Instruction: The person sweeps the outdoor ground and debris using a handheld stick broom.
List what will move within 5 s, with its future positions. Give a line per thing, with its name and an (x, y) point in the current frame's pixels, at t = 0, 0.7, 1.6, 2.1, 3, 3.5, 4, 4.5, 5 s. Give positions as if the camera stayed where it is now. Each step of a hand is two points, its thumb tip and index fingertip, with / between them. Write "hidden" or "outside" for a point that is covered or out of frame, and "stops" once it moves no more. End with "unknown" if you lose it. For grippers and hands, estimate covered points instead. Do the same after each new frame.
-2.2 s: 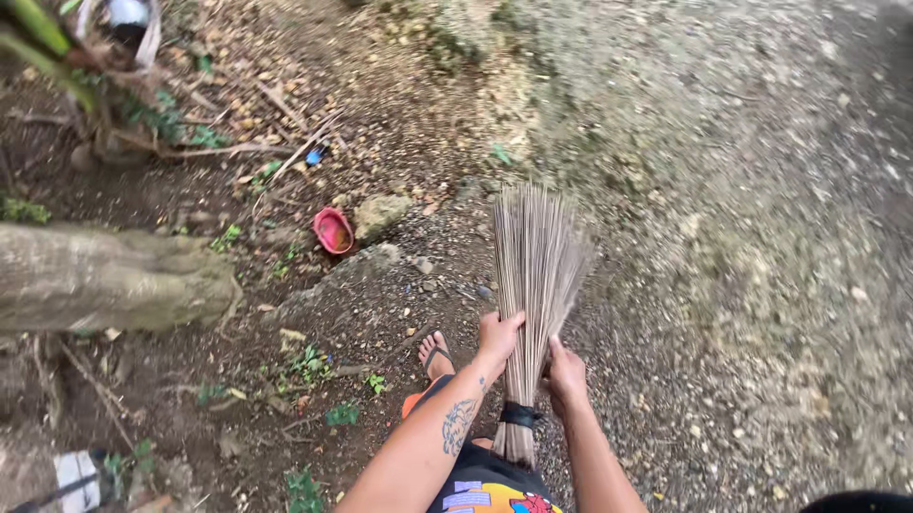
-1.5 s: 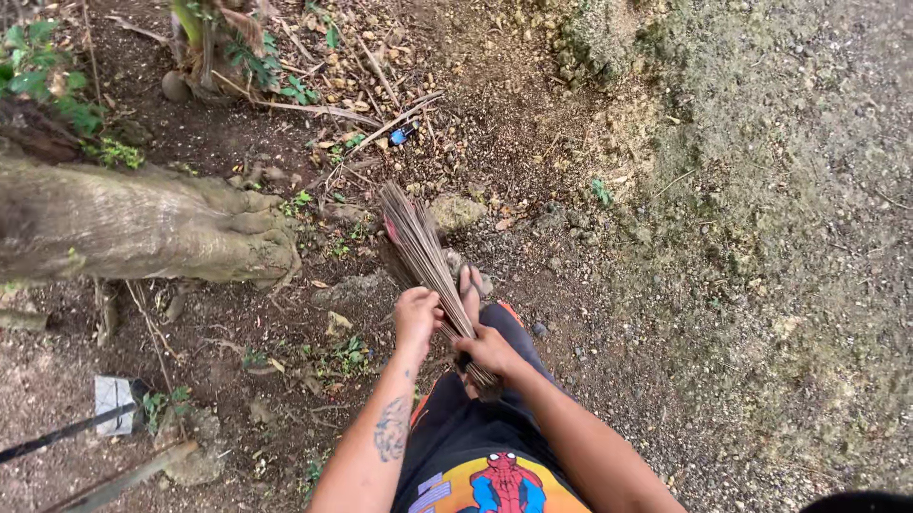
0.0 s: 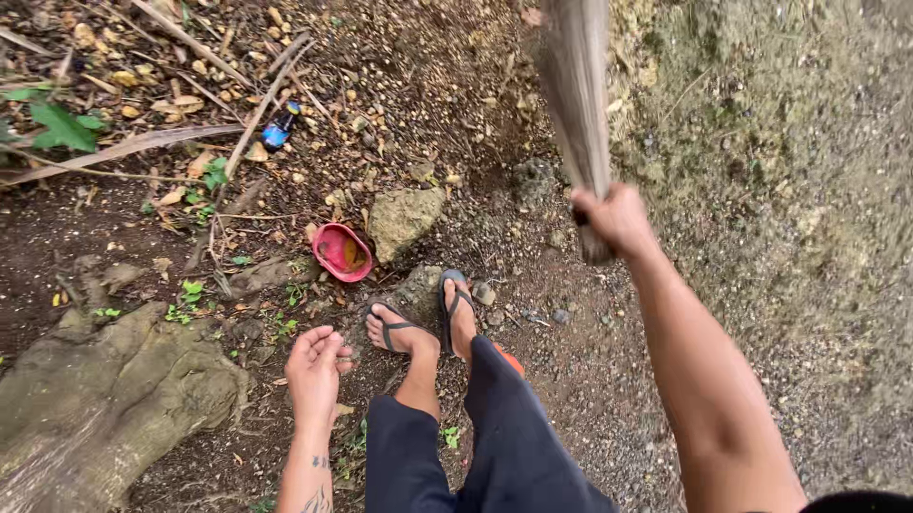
stick broom: (582, 114) (515, 118) (458, 178) (625, 115) (557, 47) (879, 86) (348, 178) (397, 55) outside
long thin dry stick: (264, 107) (264, 107) (264, 107) (264, 107) (264, 107) (264, 107) (264, 107) (264, 107) outside
left hand: (335, 336)/(331, 328) (303, 323)/(299, 318) (376, 221)/(372, 218) (387, 222)/(381, 218) (407, 185)/(403, 181) (410, 158)/(405, 153) (367, 181)/(335, 175) (322, 222)/(299, 229) (312, 166)/(291, 169)
right hand: (578, 198)/(585, 201) (491, 211)/(505, 214) (482, 242)/(489, 248) (591, 218)/(596, 231) (575, 129)/(576, 139) (794, 154)/(790, 162) (411, 228)/(428, 223) (435, 142)/(450, 142) (424, 58)/(436, 65)

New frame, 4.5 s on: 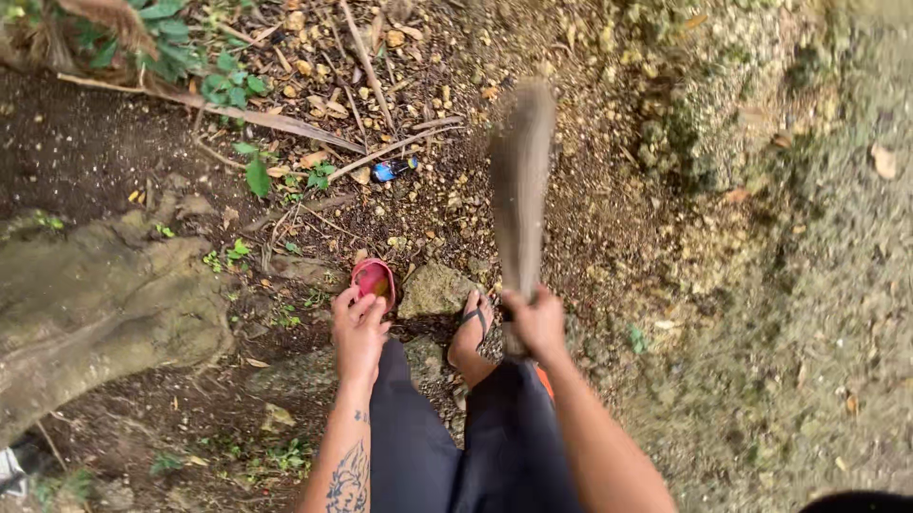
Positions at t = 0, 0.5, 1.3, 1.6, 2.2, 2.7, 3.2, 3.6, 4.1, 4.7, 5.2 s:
stick broom: (521, 207) (581, 142) (568, 93) (425, 140) (494, 37) (561, 6) outside outside outside outside outside
long thin dry stick: (392, 147) (576, 38) (700, 9) (715, 2) stops
left hand: (380, 301)/(359, 289) (402, 250)/(384, 238) (386, 162)/(370, 155) (412, 157)/(394, 150) (426, 134)/(407, 129) (390, 138)/(376, 132) (356, 146)/(343, 137) (365, 110)/(353, 106) (363, 71)/(348, 72) outside outside
right hand: (507, 290)/(518, 291) (539, 225)/(545, 230) (540, 177)/(548, 191) (450, 208)/(462, 208) (489, 154)/(500, 149) (531, 106)/(541, 114) (511, 56)/(522, 64) (425, 71)/(438, 75) (488, 27)/(498, 31) outside outside

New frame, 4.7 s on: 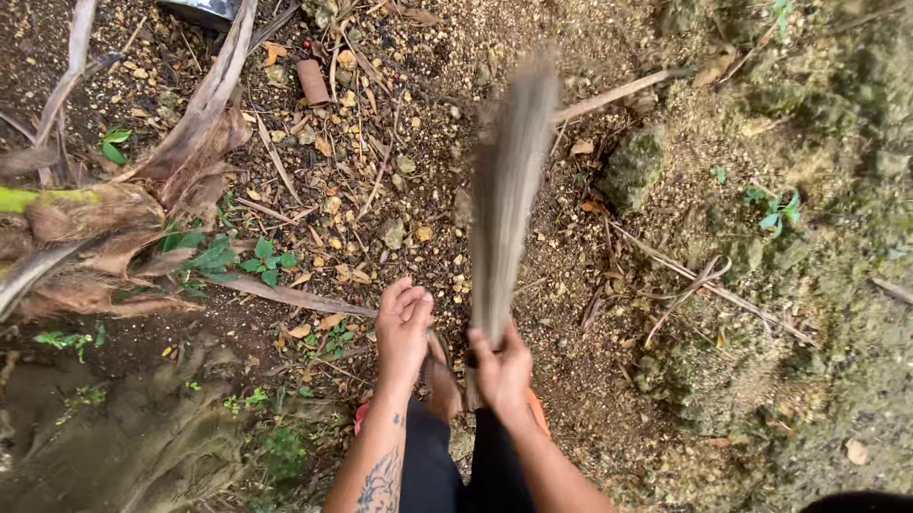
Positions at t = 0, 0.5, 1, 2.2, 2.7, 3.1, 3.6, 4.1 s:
stick broom: (506, 221) (517, 163) (526, 143) (661, 40) (616, 32) (874, 179) (795, 100) (872, 156)
flat dry palm leaf strip: (613, 94) (626, 87) (637, 80) outside outside outside outside outside
left hand: (428, 299)/(414, 283) (392, 254)/(380, 242) (378, 206)/(367, 192) (501, 107)/(493, 87) (600, 41)/(593, 22) (688, 23)/(682, 3) outside outside
right hand: (474, 332)/(486, 316) (479, 253)/(485, 253) (523, 225)/(525, 229) (586, 121)/(596, 130) (563, 131)/(574, 144) (755, 245)/(750, 253) (720, 123)/(699, 140) (805, 154)/(772, 184)

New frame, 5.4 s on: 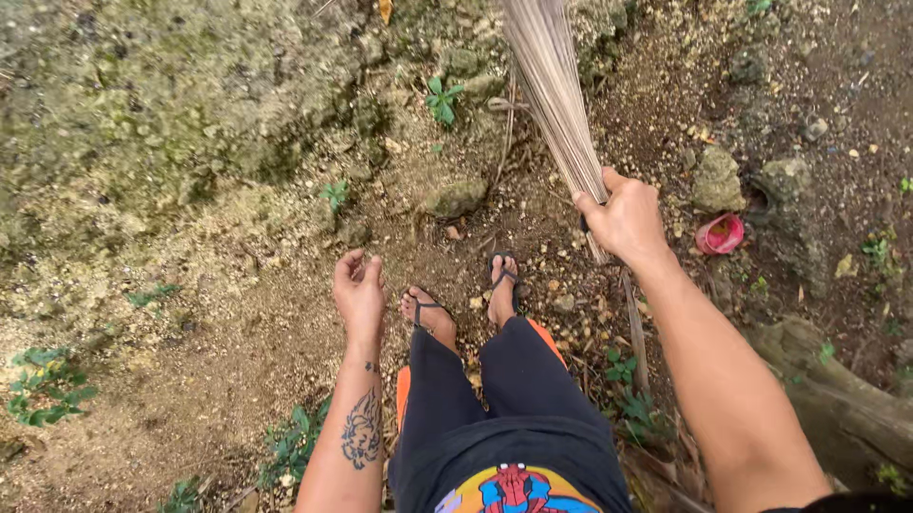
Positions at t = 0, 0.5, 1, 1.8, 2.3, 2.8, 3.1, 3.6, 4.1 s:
stick broom: (556, 114) (482, 256) (584, 164) (591, 182) (517, 244) (547, 274) (506, 159) (584, 253) (528, 107)
flat dry palm leaf strip: hidden (431, 162) (511, 244) (511, 244) (508, 177) (507, 144) (486, 109) (453, 55) outside
left hand: (376, 256)/(364, 249) (377, 264)/(363, 255) (391, 272)/(379, 264) (388, 286)/(375, 278) (385, 286)/(371, 277) (392, 277)/(379, 265) (391, 279)/(375, 270) (427, 238)/(414, 226) (447, 171)/(430, 159)
right hand: (575, 205)/(592, 183) (527, 309)/(527, 297) (619, 257)/(630, 239) (616, 292)/(634, 269) (528, 267)/(522, 273) (540, 282)/(534, 284) (506, 196)/(496, 201) (556, 264)/(553, 269) (514, 220)/(514, 202)

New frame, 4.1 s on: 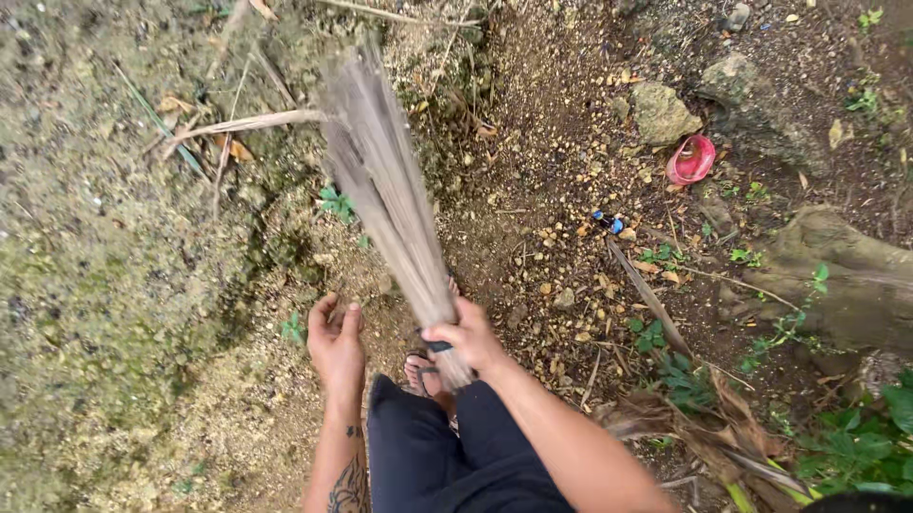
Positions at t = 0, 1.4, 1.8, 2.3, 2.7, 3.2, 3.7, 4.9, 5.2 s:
stick broom: (395, 214) (470, 181) (474, 169) (483, 185) (480, 136) (478, 64) (311, 21) (189, 100) (154, 87)
long thin dry stick: (399, 16) (399, 16) (399, 16) (399, 16) (399, 16) outside hidden outside outside
flat dry palm leaf strip: (242, 125) (356, 147) (302, 109) (302, 109) (302, 109) (302, 109) (302, 109) (113, 100) (46, 97)
left hand: (353, 306)/(337, 296) (327, 227)/(259, 200) (337, 206)/(278, 173) (357, 216)/(304, 188) (339, 207)/(283, 179) (329, 202)/(274, 178) (327, 203)/(262, 183) (50, 225)/outside outside
right hand: (429, 327)/(426, 303) (484, 265)/(495, 247) (482, 236)/(486, 235) (487, 251)/(493, 239) (471, 233)/(484, 215) (475, 165)/(488, 144) (377, 161)/(384, 132) (229, 151)/(249, 165) (236, 210)/(251, 185)

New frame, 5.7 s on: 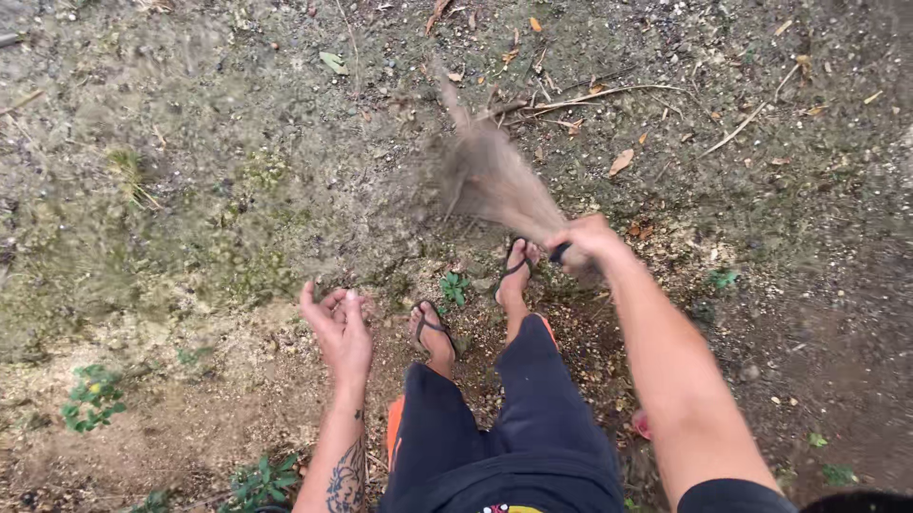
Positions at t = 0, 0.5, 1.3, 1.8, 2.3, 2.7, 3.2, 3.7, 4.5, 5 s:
stick broom: (514, 200) (481, 242) (474, 161) (520, 117) (288, 101) (526, 58) (308, 20) (30, 162) outside outside
flat dry palm leaf strip: (454, 100) outside outside outside outside outside outside hidden hidden hidden
left hand: (354, 297)/(314, 283) (411, 239)/(369, 218) (411, 214)/(347, 209) (310, 163)/(254, 153) (236, 128)/(195, 119) (201, 149)/(171, 150) (176, 169)/(168, 177) outside outside outside
right hand: (545, 249)/(551, 245) (522, 288)/(525, 278) (516, 226)/(513, 220) (543, 152)/(548, 164) (342, 155)/(352, 162) (505, 92)/(545, 110) (351, 97)/(365, 112) (103, 196)/(138, 192) outside outside

